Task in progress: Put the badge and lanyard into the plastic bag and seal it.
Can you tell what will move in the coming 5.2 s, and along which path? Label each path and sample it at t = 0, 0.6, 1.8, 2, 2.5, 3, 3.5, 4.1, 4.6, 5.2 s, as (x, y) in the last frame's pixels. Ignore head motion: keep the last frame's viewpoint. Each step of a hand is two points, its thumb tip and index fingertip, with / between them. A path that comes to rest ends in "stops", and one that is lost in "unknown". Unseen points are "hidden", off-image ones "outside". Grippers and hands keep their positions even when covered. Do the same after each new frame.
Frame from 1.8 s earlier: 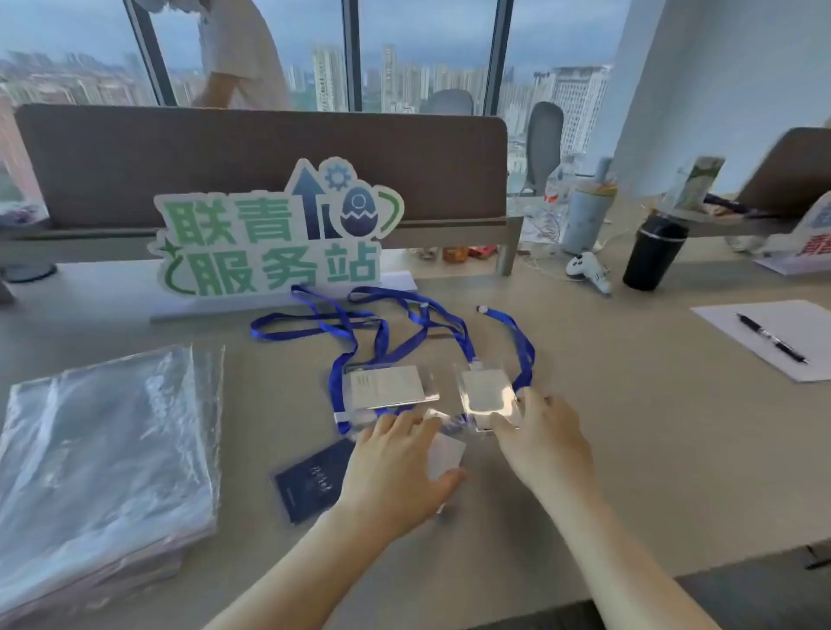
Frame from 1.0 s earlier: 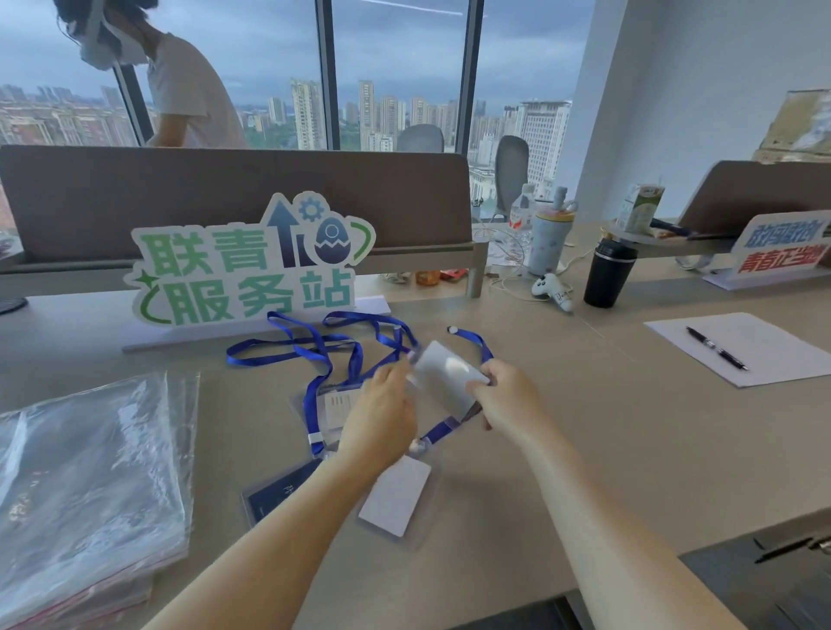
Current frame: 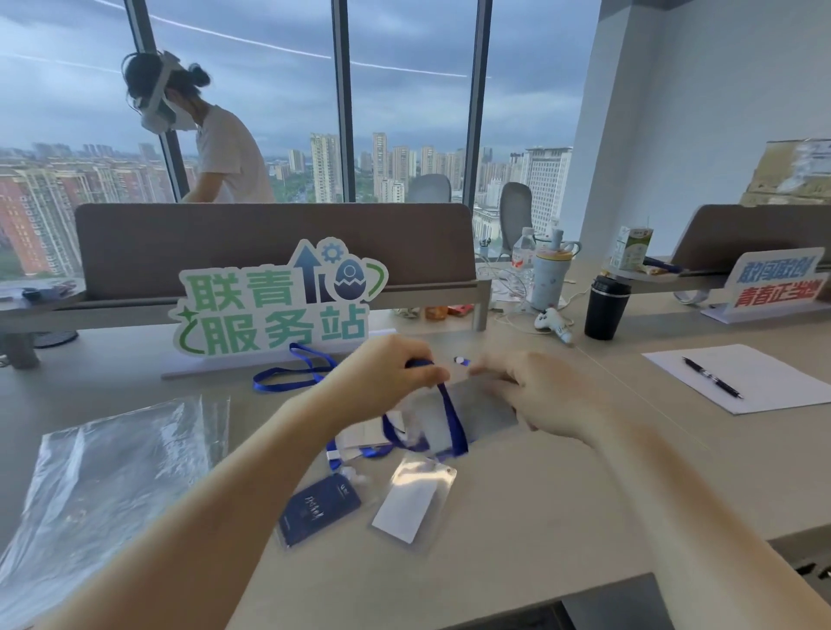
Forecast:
clear badge holder with blue lanyard: (465, 413) (433, 347) (385, 381) (359, 409) (288, 490) (253, 491) (255, 556) (263, 512) (258, 489) (195, 489)
clear zip plastic bag: (110, 500) (110, 500) (110, 500) (110, 500) (110, 500) (130, 497) (153, 504) (190, 480) (185, 472) (198, 465)
left hand: (448, 369)/(433, 385) (412, 405)/(426, 432) (351, 403)/(367, 395) (323, 421)/(336, 415) (166, 518)/(173, 492) (112, 549)/(132, 548) (170, 511)/(181, 526) (156, 550)/(219, 500) (177, 536)/(212, 507) (120, 512)/(154, 491)
right hand: (486, 376)/(465, 371) (476, 339)/(461, 321) (424, 379)/(415, 364) (376, 385)/(371, 370) (277, 450)/(299, 462) (252, 450)/(247, 464) (249, 521)/(245, 532) (276, 492)/(277, 501) (283, 462)/(276, 485) (288, 457)/(277, 455)

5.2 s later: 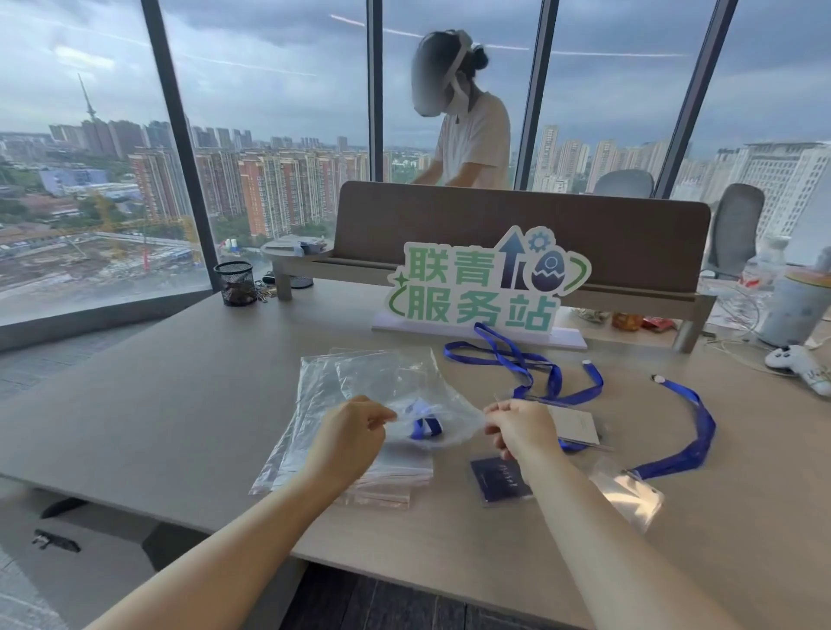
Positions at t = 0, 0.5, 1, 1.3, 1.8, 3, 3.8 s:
clear badge holder with blue lanyard: (422, 423) (434, 418) (429, 483) (460, 471) (466, 507) (305, 473) (167, 357)
clear zip plastic bag: (413, 405) (456, 339) (494, 396) (516, 398) (535, 419) (308, 383) (95, 356)
left hand: (374, 423)/(394, 414) (370, 254)/(376, 235) (465, 257)/(469, 237) (475, 263)/(472, 252) (490, 260)/(487, 271) (269, 244)/(271, 256) (91, 372)/(93, 374)
right hand: (494, 423)/(484, 418) (549, 239)/(540, 230) (480, 256)/(482, 259) (490, 265)/(492, 271) (500, 259)/(504, 275) (457, 273)/(468, 291) (230, 365)/(233, 371)

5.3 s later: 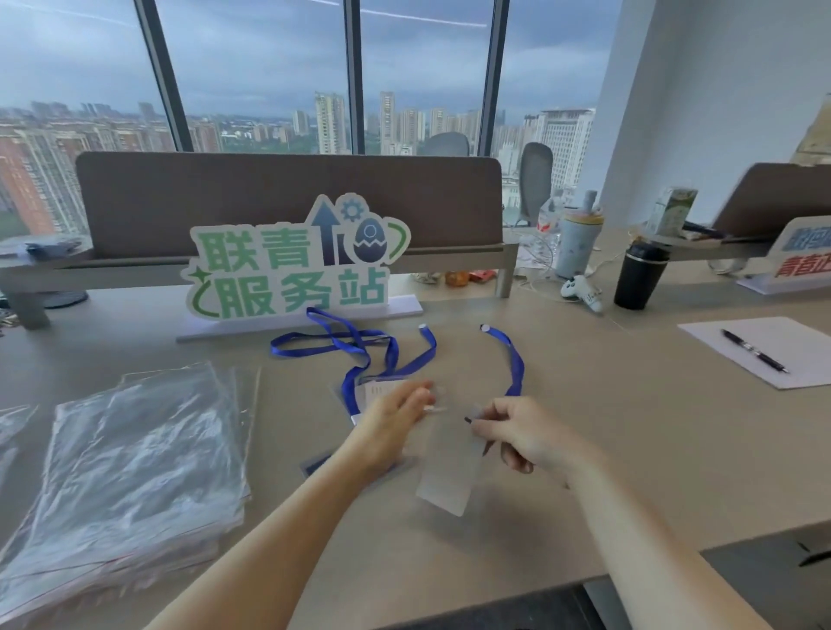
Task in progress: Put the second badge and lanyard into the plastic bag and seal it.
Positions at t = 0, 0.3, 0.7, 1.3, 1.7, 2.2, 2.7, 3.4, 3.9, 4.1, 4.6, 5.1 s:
white card badge with blue lanyard: (453, 465) (474, 373) (487, 318) (396, 309) (397, 385) (332, 348) (331, 333) (275, 415) (252, 448) (250, 429) (288, 525) (267, 459)
clear zip plastic bag: (136, 468) (136, 468) (136, 468) (136, 468) (136, 468) (136, 468) (136, 468) (136, 468) (146, 464) (182, 469) (262, 468) (257, 451)
left hand: (426, 389)/(435, 383) (474, 369)/(485, 392) (470, 391)/(482, 413) (398, 360)/(424, 381) (370, 377)/(368, 400) (368, 380)/(371, 360) (341, 369)/(356, 367) (188, 487)/(191, 454) (139, 512)/(149, 519) (205, 503)/(225, 500) (248, 454)/(250, 479) (255, 477)/(283, 448)
right hand: (473, 428)/(480, 438) (513, 350)/(517, 362) (532, 307)/(539, 321) (459, 330)/(466, 337) (449, 362)/(457, 374) (405, 351)/(411, 362) (401, 328)/(407, 351) (309, 400)/(305, 406) (286, 431)/(282, 441) (290, 419)/(291, 419) (301, 493)/(295, 503) (315, 445)/(302, 458)

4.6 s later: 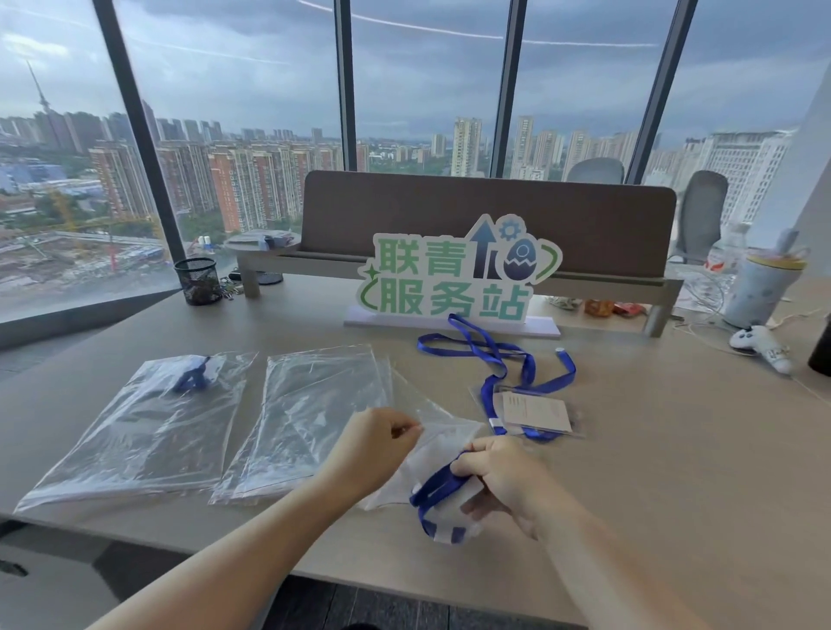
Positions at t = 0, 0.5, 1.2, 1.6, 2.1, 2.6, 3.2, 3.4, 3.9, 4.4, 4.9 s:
white card badge with blue lanyard: (451, 491) (429, 433) (420, 405) (455, 438) (449, 456) (448, 473) (444, 485) (414, 486) (401, 455) (320, 461) (193, 352)
clear zip plastic bag: (415, 442) (413, 426) (411, 403) (452, 344) (486, 374) (485, 392) (473, 394) (442, 385) (413, 360) (319, 371) (194, 350)
left hand: (417, 424)/(414, 446) (418, 445)/(441, 428) (347, 398)/(354, 378) (366, 228)/(373, 210) (456, 271)/(457, 266) (472, 268)/(468, 273) (430, 249)/(433, 260) (375, 238)/(381, 247) (307, 232)/(305, 243) (211, 241)/(208, 243) (51, 339)/(66, 333)
right hand: (455, 470)/(451, 476) (464, 433)/(451, 442) (485, 375)/(478, 374) (558, 200)/(550, 192) (501, 243)/(505, 225) (479, 267)/(485, 276) (495, 264)/(500, 279) (520, 276)/(523, 290) (533, 274)/(538, 291) (370, 238)/(382, 257) (225, 354)/(229, 363)

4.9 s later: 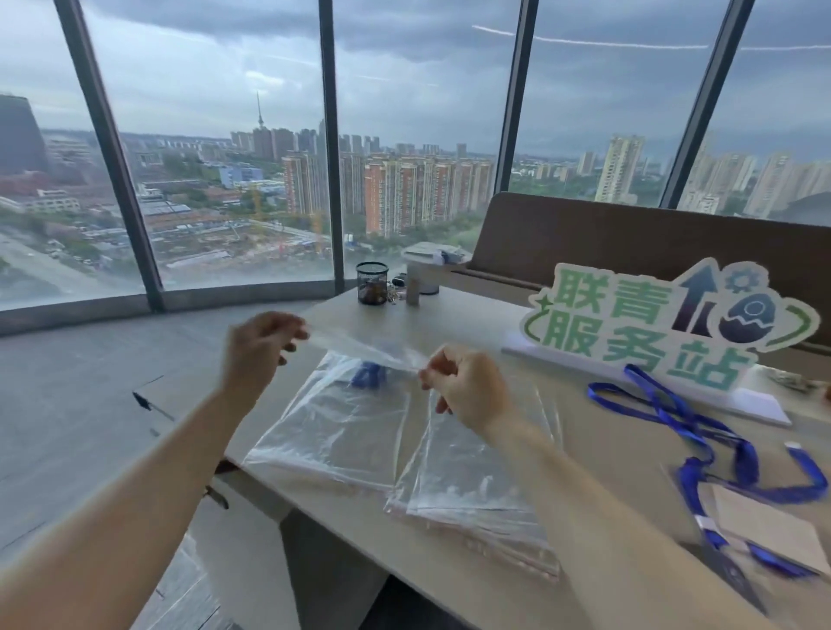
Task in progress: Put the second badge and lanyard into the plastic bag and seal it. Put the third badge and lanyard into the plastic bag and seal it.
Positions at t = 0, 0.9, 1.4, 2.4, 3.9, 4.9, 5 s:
printed card badge with blue lanyard: (769, 529) (769, 529) (764, 524) outside outside outside (821, 537)
clear zip plastic bag: (366, 348) (454, 440) stops
left hand: (294, 328)/(306, 325) (667, 537)/(674, 533) (743, 511)/(751, 507) outside outside outside/(804, 483) (814, 494)/(769, 475)
right hand: (425, 371)/(428, 382) (765, 550)/(776, 518) (806, 571)/(782, 539) outside outside outside outside/(830, 556)

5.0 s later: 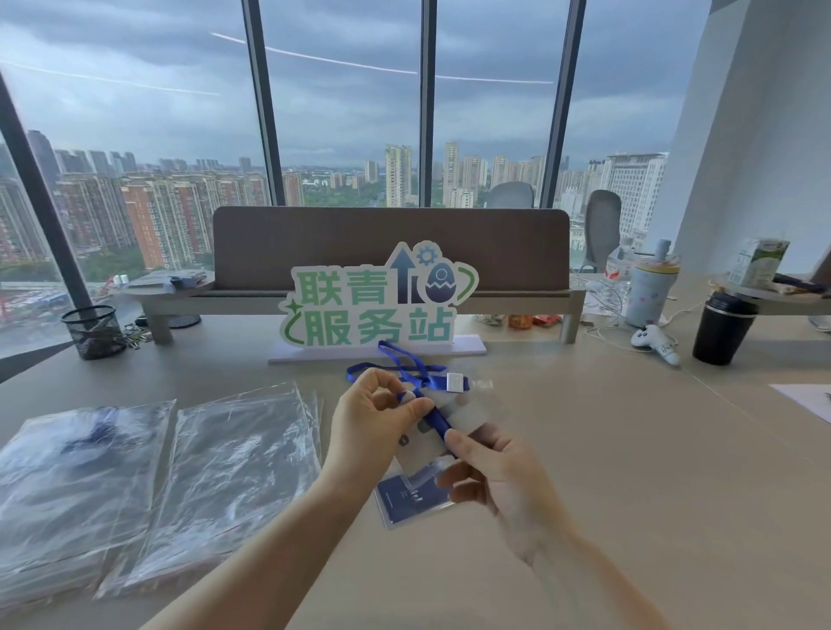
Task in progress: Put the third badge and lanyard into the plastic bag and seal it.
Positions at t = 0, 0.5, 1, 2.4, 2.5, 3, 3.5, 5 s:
printed card badge with blue lanyard: (435, 429) (394, 465) (335, 559) (305, 453) (290, 458) (324, 565) (305, 555) (312, 553)
clear zip plastic bag: (234, 474) (241, 469) (289, 479) (307, 424) (305, 391) (371, 443) (369, 452) (370, 452)
left hand: (428, 400)/(404, 398) (259, 545)/(262, 510) (279, 484)/(292, 485) (217, 409)/(231, 387) (201, 343)/(207, 323) (285, 326)/(296, 318) (319, 321)/(315, 326) (286, 304)/(290, 310)
right hand: (442, 437)/(438, 439) (409, 458)/(400, 448) (344, 534)/(350, 536) (385, 353)/(377, 346) (396, 295)/(386, 288) (416, 256)/(415, 245) (332, 325)/(340, 332) (368, 328)/(382, 350)

